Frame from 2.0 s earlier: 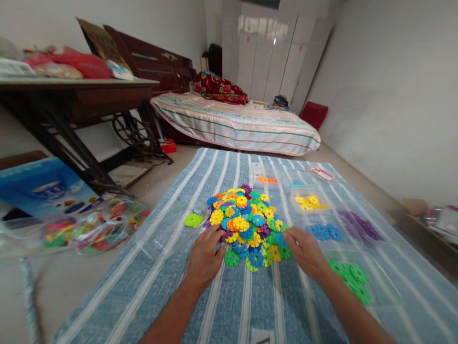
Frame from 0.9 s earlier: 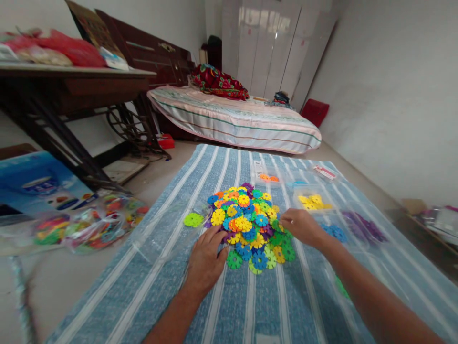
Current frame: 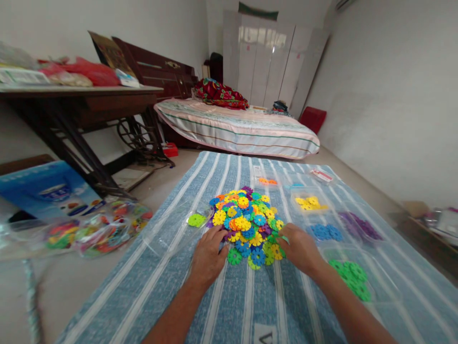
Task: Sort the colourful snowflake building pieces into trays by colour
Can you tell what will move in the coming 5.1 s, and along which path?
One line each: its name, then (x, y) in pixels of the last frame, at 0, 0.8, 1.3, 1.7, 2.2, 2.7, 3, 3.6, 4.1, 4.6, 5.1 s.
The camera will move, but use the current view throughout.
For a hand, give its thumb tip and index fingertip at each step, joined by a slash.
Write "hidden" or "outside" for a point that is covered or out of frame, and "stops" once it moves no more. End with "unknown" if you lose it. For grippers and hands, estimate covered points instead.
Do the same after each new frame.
yellow snowflake piece: hidden (279, 225) (297, 200) hidden hidden hidden hidden hidden hidden hidden hidden
purple square building piece: hidden hidden hidden (266, 232) (265, 233) (265, 235) (266, 239) (362, 200) hidden hidden hidden
right hand: (280, 237)/(278, 242) (284, 228)/(281, 230) (301, 203)/(301, 209) (274, 233)/(273, 234) (271, 237)/(270, 242) (273, 245)/(273, 249) (273, 250)/(270, 253) (361, 209)/(367, 213) (291, 235)/(288, 235) (266, 237)/(267, 235) (266, 236)/(264, 234)

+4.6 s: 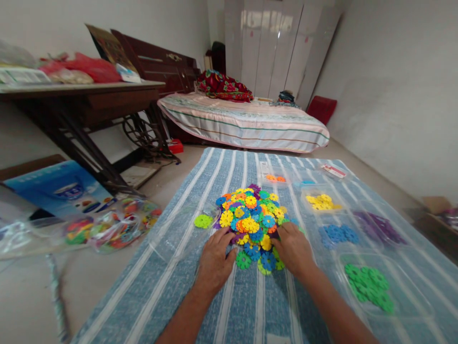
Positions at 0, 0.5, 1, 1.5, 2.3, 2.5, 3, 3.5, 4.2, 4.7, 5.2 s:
purple building piece: (274, 235) (274, 234) (282, 233) (393, 209) hidden hidden hidden hidden hidden hidden hidden
yellow snowflake piece: hidden hidden hidden (280, 212) (279, 210) (281, 209) (311, 198) hidden hidden hidden hidden
orange snowflake piece: (272, 228) (272, 228) (272, 228) (272, 228) (272, 228) (272, 228) (272, 228) (280, 226) (276, 220) (279, 177) (279, 177)
right hand: (276, 238)/(276, 236) (275, 237)/(273, 234) (292, 238)/(285, 234) (401, 212)/(402, 217) (275, 219)/(274, 221) (277, 220)/(275, 225) (303, 206)/(304, 207) (278, 230)/(280, 229) (279, 215)/(280, 222) (283, 194)/(282, 198) (281, 214)/(281, 218)

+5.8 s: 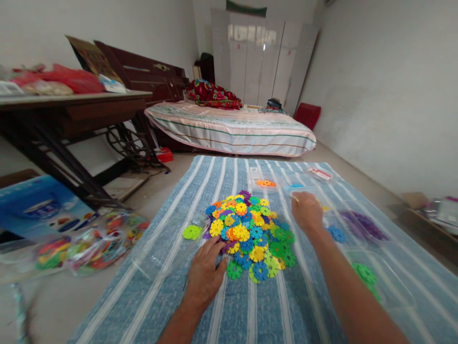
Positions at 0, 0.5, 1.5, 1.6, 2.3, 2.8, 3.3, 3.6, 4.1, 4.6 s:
yellow snowflake piece: (258, 220) (257, 218) (303, 203) hidden hidden hidden hidden hidden hidden hidden
left hand: (223, 256)/(225, 243) (223, 258)/(225, 245) (223, 256)/(225, 245) (223, 256)/(225, 245) (224, 254)/(225, 244) (228, 251)/(227, 241) stops
right hand: (293, 198)/(291, 196) (262, 223)/(260, 226) (289, 213)/(291, 219) (279, 226)/(280, 230) (278, 233)/(280, 236) (333, 236)/(327, 241) (271, 253)/(277, 247) (269, 249)/(273, 248) (271, 247)/(271, 249) (269, 248)/(268, 250)

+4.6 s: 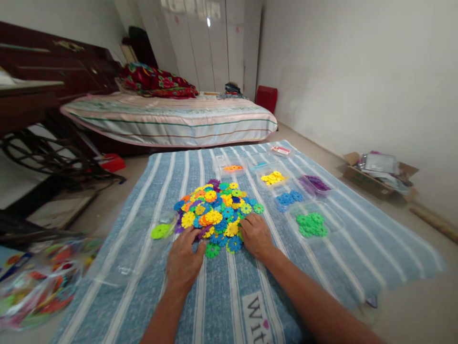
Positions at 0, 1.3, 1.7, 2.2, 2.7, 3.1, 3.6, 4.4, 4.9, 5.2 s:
yellow snowflake piece: (214, 217) (214, 217) (214, 217) (214, 221) (214, 224) (214, 225) (213, 225) (259, 185) hidden hidden
left hand: (203, 239)/(201, 231) (216, 243)/(214, 246) (214, 225)/(209, 221) (217, 230)/(212, 222) (215, 233)/(216, 224) (220, 231)/(216, 225) (220, 231)/(215, 224) (212, 233)/(208, 225) (208, 230)/(206, 221) (207, 230)/(206, 218)
right hand: (241, 226)/(241, 228) (243, 232)/(240, 225) (243, 233)/(239, 227) (237, 230)/(232, 225) (224, 229)/(218, 221) (233, 213)/(228, 213) (232, 214)/(230, 211) (254, 184)/(254, 182) (216, 223)/(213, 226) (221, 224)/(215, 230)

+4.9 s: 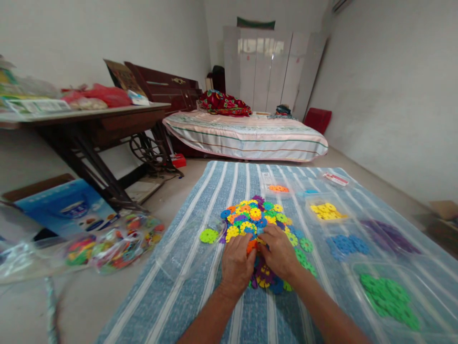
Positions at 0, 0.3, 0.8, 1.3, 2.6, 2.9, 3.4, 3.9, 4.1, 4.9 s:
orange snowflake piece: (252, 247) (256, 245) (276, 188) (277, 189) (277, 189) hidden hidden hidden hidden hidden
yellow snowflake piece: hidden hidden (255, 215) (248, 225) (311, 206) hidden hidden hidden hidden hidden
blue snowflake piece: hidden hidden hidden hidden hidden (262, 233) (274, 234) hidden hidden hidden
left hand: (252, 247)/(253, 236) (253, 247)/(253, 233) (246, 244)/(243, 233) (246, 245)/(244, 233) (249, 246)/(251, 235) (248, 245)/(251, 233) (250, 242)/(250, 233) (251, 241)/(250, 233) (253, 243)/(252, 234) (256, 247)/(252, 230)
right hand: (261, 242)/(257, 244) (266, 244)/(259, 249) (277, 187)/(277, 187) (249, 229)/(247, 228) (312, 198)/(311, 199) (278, 223)/(276, 222) (267, 234)/(267, 239) (376, 260)/(377, 266) (341, 259)/(338, 260) (285, 221)/(285, 227)

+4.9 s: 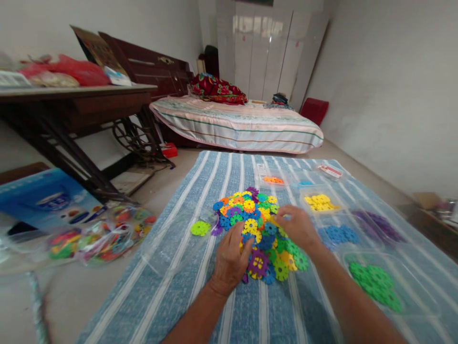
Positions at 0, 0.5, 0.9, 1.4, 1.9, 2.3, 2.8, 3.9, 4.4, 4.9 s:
yellow snowflake piece: (251, 226) (251, 226) (251, 228) (297, 199) hidden hidden hidden hidden hidden hidden
yellow snowflake piece: hidden hidden hidden hidden hidden (257, 236) (313, 194) hidden hidden hidden
orange snowflake piece: hidden hidden hidden hidden hidden hidden (242, 246) (242, 245) (240, 243) (266, 186)
left hand: (248, 240)/(245, 223) (240, 238)/(239, 228) (240, 238)/(239, 226) (239, 238)/(238, 225) (243, 238)/(240, 223) (243, 239)/(242, 225) (240, 236)/(241, 225) (242, 232)/(242, 226) (239, 228)/(243, 226) (243, 238)/(242, 228)
right hand: (279, 214)/(278, 220) (260, 226)/(257, 225) (254, 229)/(251, 226) (301, 195)/(300, 197) (256, 231)/(254, 237) (259, 231)/(257, 239) (315, 193)/(313, 192) (246, 241)/(242, 242) (242, 244)/(240, 244) (270, 185)/(272, 190)

